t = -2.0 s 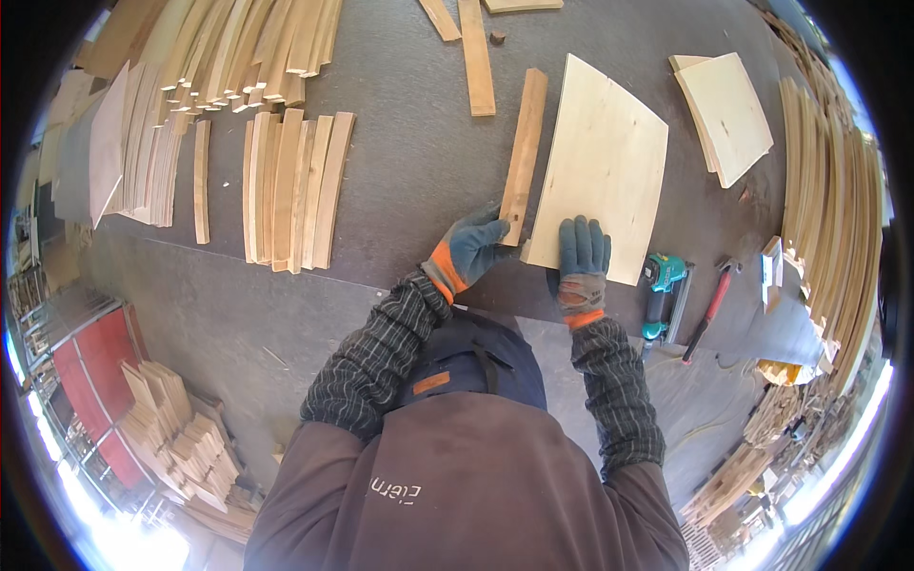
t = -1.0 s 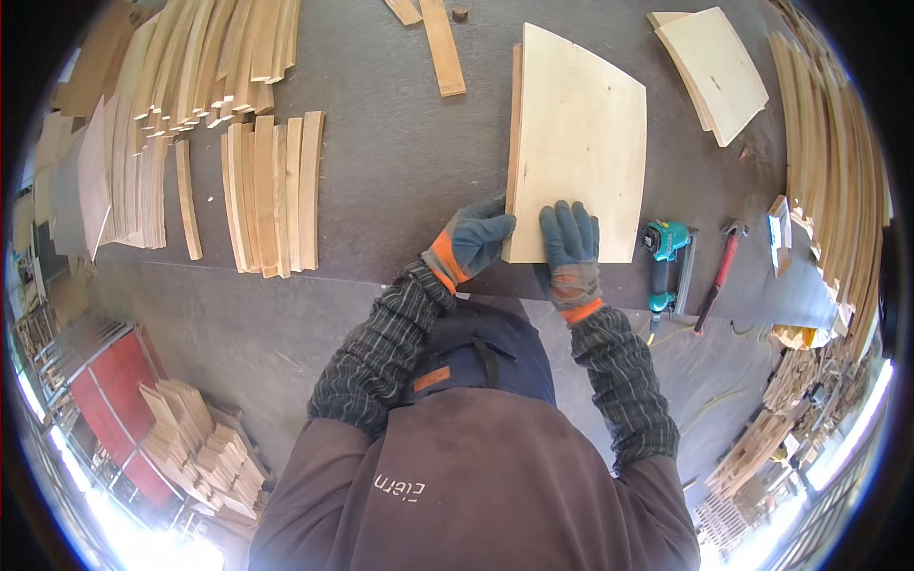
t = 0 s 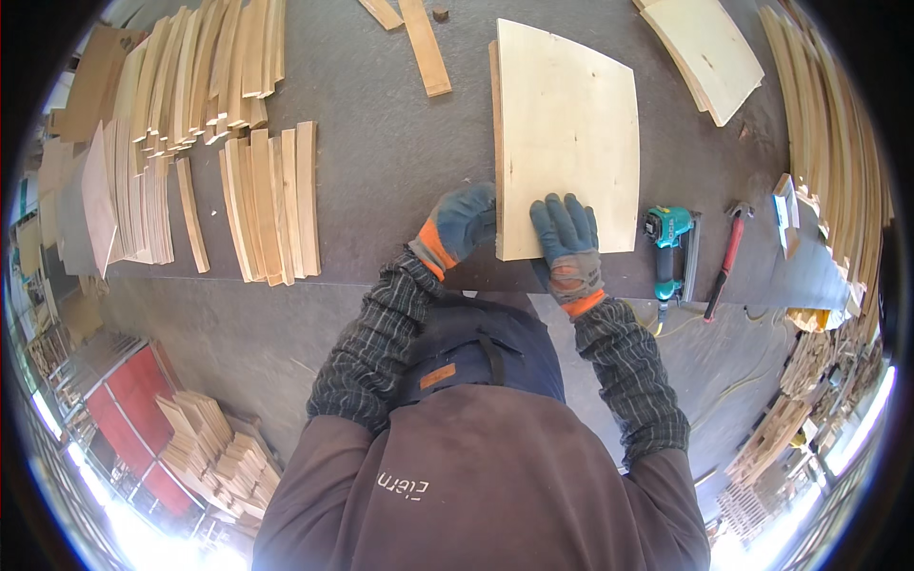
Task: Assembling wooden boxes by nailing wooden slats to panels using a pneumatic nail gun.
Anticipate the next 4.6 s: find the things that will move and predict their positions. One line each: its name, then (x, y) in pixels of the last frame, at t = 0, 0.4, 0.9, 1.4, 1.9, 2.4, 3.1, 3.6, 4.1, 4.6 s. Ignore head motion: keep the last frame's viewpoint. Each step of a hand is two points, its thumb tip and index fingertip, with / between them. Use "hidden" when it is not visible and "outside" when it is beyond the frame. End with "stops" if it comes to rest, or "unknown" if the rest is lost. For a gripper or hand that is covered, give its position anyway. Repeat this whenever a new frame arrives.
pale plywood panel: (568, 143) (561, 148) (568, 149) (572, 147) (575, 147) (568, 149) (576, 164) (584, 170) (580, 170) (578, 175)
teal pneumatic nail gun: (670, 250) (666, 243) (677, 251) (547, 265) (537, 263) (594, 253) (490, 81) (472, 88) (479, 84) (484, 83)
short wooden slat with a knot: (497, 140) (484, 153) (491, 156) (495, 156) (495, 156) (486, 156) hidden hidden hidden hidden
left hand: (492, 196)/(508, 191) (505, 194)/(498, 200) (507, 195)/(501, 198) (510, 195)/(503, 201) (511, 194)/(504, 201) (499, 169)/(476, 165) (508, 142)/(484, 130) (517, 144)/(494, 129) stops
right hand: (543, 248)/(539, 206) (654, 249)/(684, 230) (666, 261)/(672, 258) (553, 292)/(550, 277) (543, 286)/(542, 281) (586, 276)/(585, 265) (510, 110)/(517, 108) (498, 102)/(513, 98) (503, 100)/(519, 95) (506, 99)/(520, 95)

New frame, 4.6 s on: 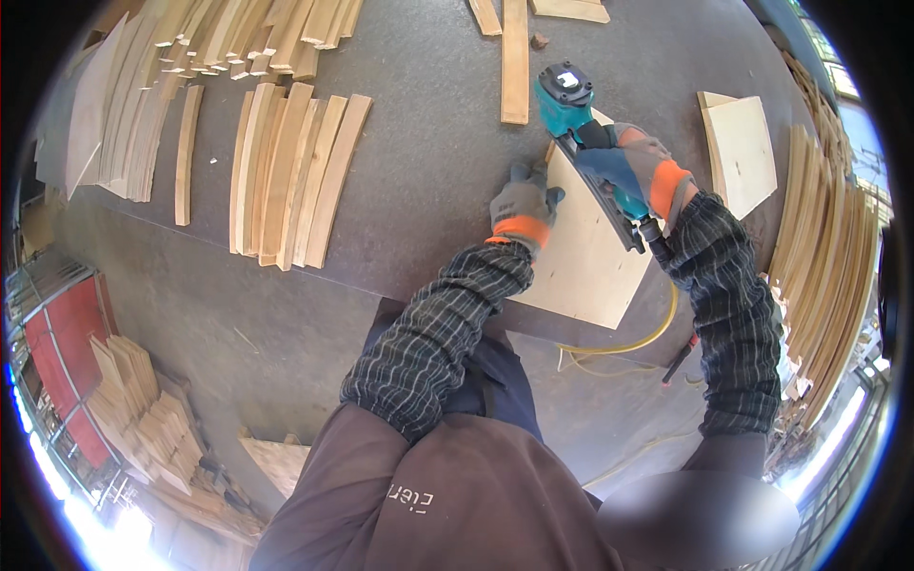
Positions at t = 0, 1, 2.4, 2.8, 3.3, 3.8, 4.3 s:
teal pneumatic nail gun: (590, 143) (636, 164) (590, 229) (571, 285) (552, 321) (666, 308) (661, 296)
left hand: (561, 190)/(542, 171) (556, 189)/(540, 170) (509, 294)/(496, 265) (508, 294)/(493, 281) (502, 293)/(484, 284) (380, 233)/(367, 222) (352, 215)/(334, 195)
right hand: (588, 159)/(595, 156) (626, 174)/(624, 173) (579, 247)/(573, 231) (557, 301)/(554, 284) (539, 344)/(537, 330) (655, 312)/(658, 308) (656, 317)/(659, 320)

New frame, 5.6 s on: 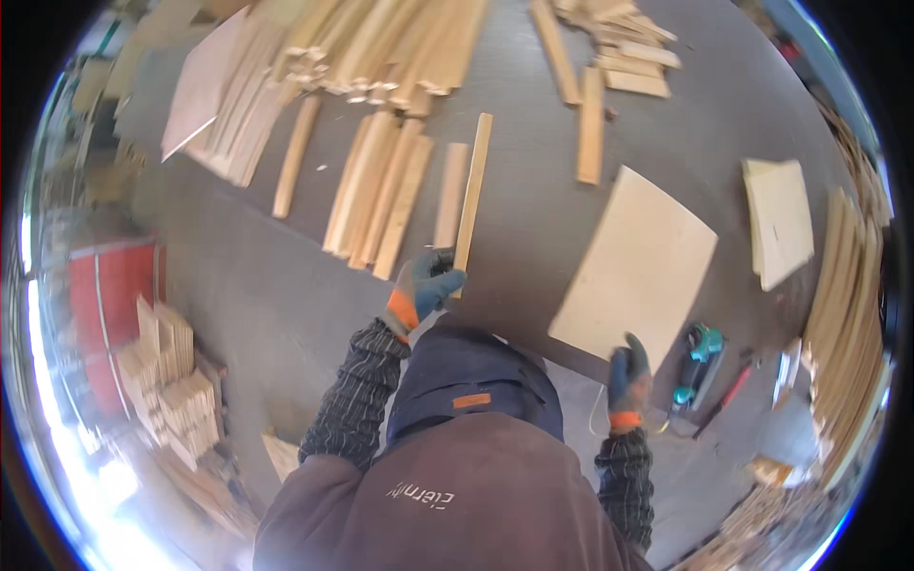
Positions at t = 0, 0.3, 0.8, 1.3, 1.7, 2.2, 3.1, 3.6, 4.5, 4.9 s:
pale plywood panel: (638, 268) (638, 268) (638, 268) (621, 256) (640, 267) (636, 272) (650, 278) (655, 293) (595, 283) (596, 292)
short pale wooden slat: (473, 200) (639, 288) (681, 313) (675, 313) (694, 316) (683, 323) (698, 324) (696, 326) (649, 324) (645, 335)
short tan wooden slat: (450, 203) (500, 244) stops
left hand: (465, 274)/(460, 255) (593, 357)/(584, 330) (600, 383)/(591, 379) (598, 352)/(605, 353) (618, 363)/(625, 352) (611, 362)/(618, 348) (619, 369)/(623, 373) (722, 300)/(724, 261) (698, 252)/(686, 238) (695, 267)/(682, 247)
right hand: (624, 355)/(637, 338) (602, 347)/(599, 330) (662, 354)/(660, 354) (652, 352)/(642, 342) (667, 353)/(656, 331) (662, 358)/(650, 331) (676, 370)/(663, 338) (663, 377)/(659, 347) (621, 384)/(608, 352) (613, 391)/(596, 363)

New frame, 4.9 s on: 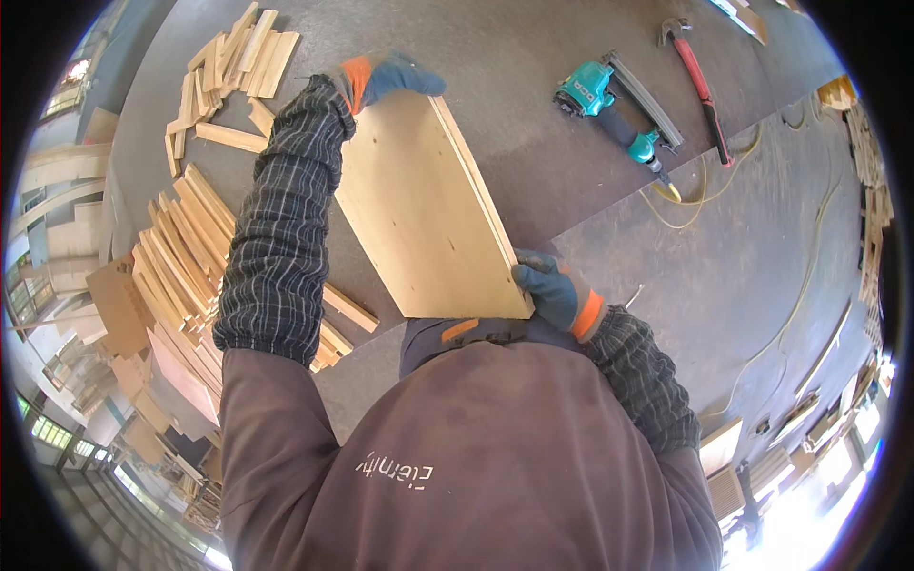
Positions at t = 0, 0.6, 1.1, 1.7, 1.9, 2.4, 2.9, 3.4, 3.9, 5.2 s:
pale plywood panel: (424, 214) (420, 217) (419, 214) (451, 191) (422, 197) (442, 209) (453, 205) (464, 201) (469, 193) (458, 189)
teal pneumatic nail gun: (615, 111) (615, 111) (615, 111) (615, 111) (615, 111) (600, 103) (579, 215) (573, 213) (535, 159) (491, 118)
left hand: (442, 91)/(431, 88) (438, 101)/(434, 88) (446, 92)/(432, 93) (433, 97)/(437, 90) (378, 104)/(385, 93) (374, 113)/(377, 104) (397, 94)/(397, 87) (412, 89)/(414, 84) (400, 96)/(405, 91) (445, 73)/(433, 70)
right hand: (519, 267)/(493, 256) (510, 286)/(519, 226) (516, 288)/(518, 226) (541, 207)/(537, 177) (531, 195)/(531, 171) (606, 128)/(614, 95) (594, 254)/(592, 250) (585, 243)/(585, 245) (557, 193)/(558, 188) (512, 136)/(507, 132)

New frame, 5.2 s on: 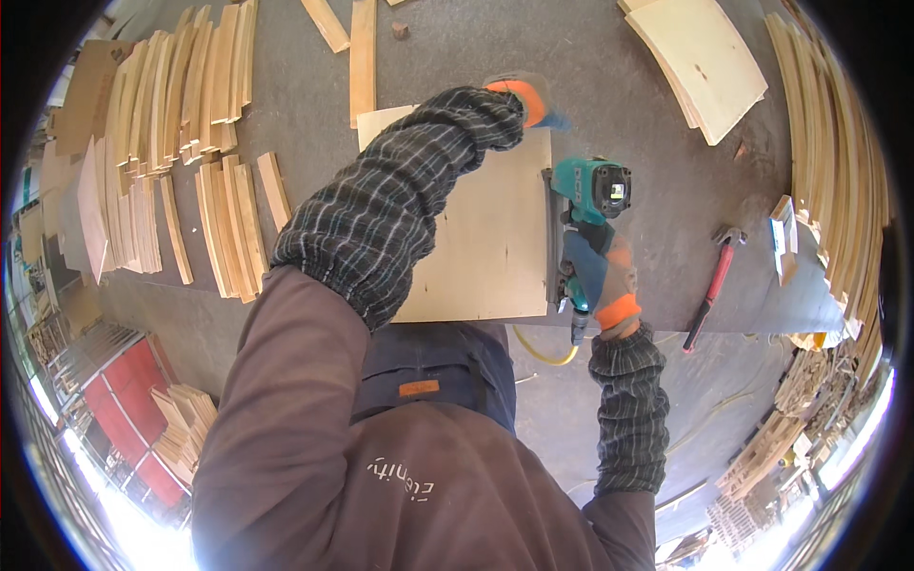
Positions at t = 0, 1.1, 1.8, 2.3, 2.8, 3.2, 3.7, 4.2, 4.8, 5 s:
pale plywood panel: (464, 217) (459, 221) (447, 200) (518, 145) stops
teal pneumatic nail gun: (586, 223) (564, 338) (669, 243) (676, 256) stops
long wooden slat: hidden hidden hidden hidden (218, 72) (218, 72) (215, 80) (223, 87) (237, 88) (313, 104)
long wooden slat: hidden hidden hidden hidden (222, 66) (222, 66) (225, 68) (252, 59) (266, 55) (266, 55)
left hand: (544, 119)/(533, 106) (544, 120)/(534, 104) (355, 91)/(368, 93) (440, 236)/(446, 230) (323, 267)/(294, 255) (265, 243)/(241, 233) (232, 138)/(215, 141) (236, 131)/(245, 132) (234, 142)/(252, 137) (282, 183)/(297, 167)
right hand: (572, 235)/(566, 224) (555, 346)/(555, 344) (664, 252)/(674, 244) (581, 285)/(603, 259) (562, 279)/(575, 261) (530, 279)/(537, 261) (514, 290)/(522, 270) (512, 296)/(515, 281) (509, 307)/(513, 292) (510, 304)/(519, 285)

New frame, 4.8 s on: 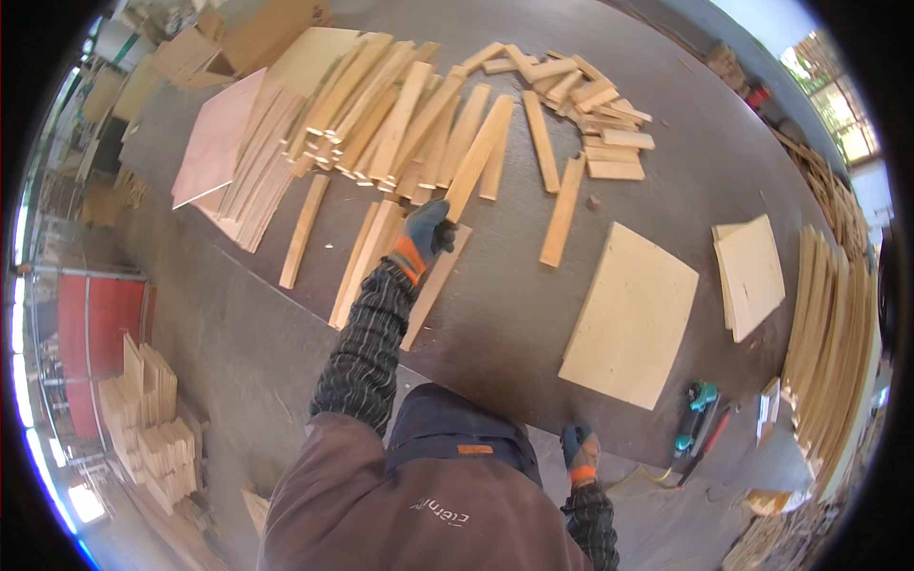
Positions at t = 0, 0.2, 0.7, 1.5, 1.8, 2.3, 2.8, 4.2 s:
long wooden slat: (477, 161) (548, 229) (607, 405) (637, 423) (600, 404) (598, 403) (594, 404) hidden
left hand: (445, 202)/(455, 207) (487, 268)/(491, 260) (532, 397)/(543, 375) (566, 433)/(569, 409) (535, 396)/(533, 377) (546, 379)/(553, 347) (549, 373)/(552, 343) (551, 362)/(552, 344)
right hand: (573, 428)/(578, 417) (583, 424)/(590, 412) (625, 418)/(621, 405) (605, 432)/(618, 411) (594, 426)/(609, 409) (637, 405)/(655, 390) (604, 434)/(644, 404) (633, 402)/(647, 393)

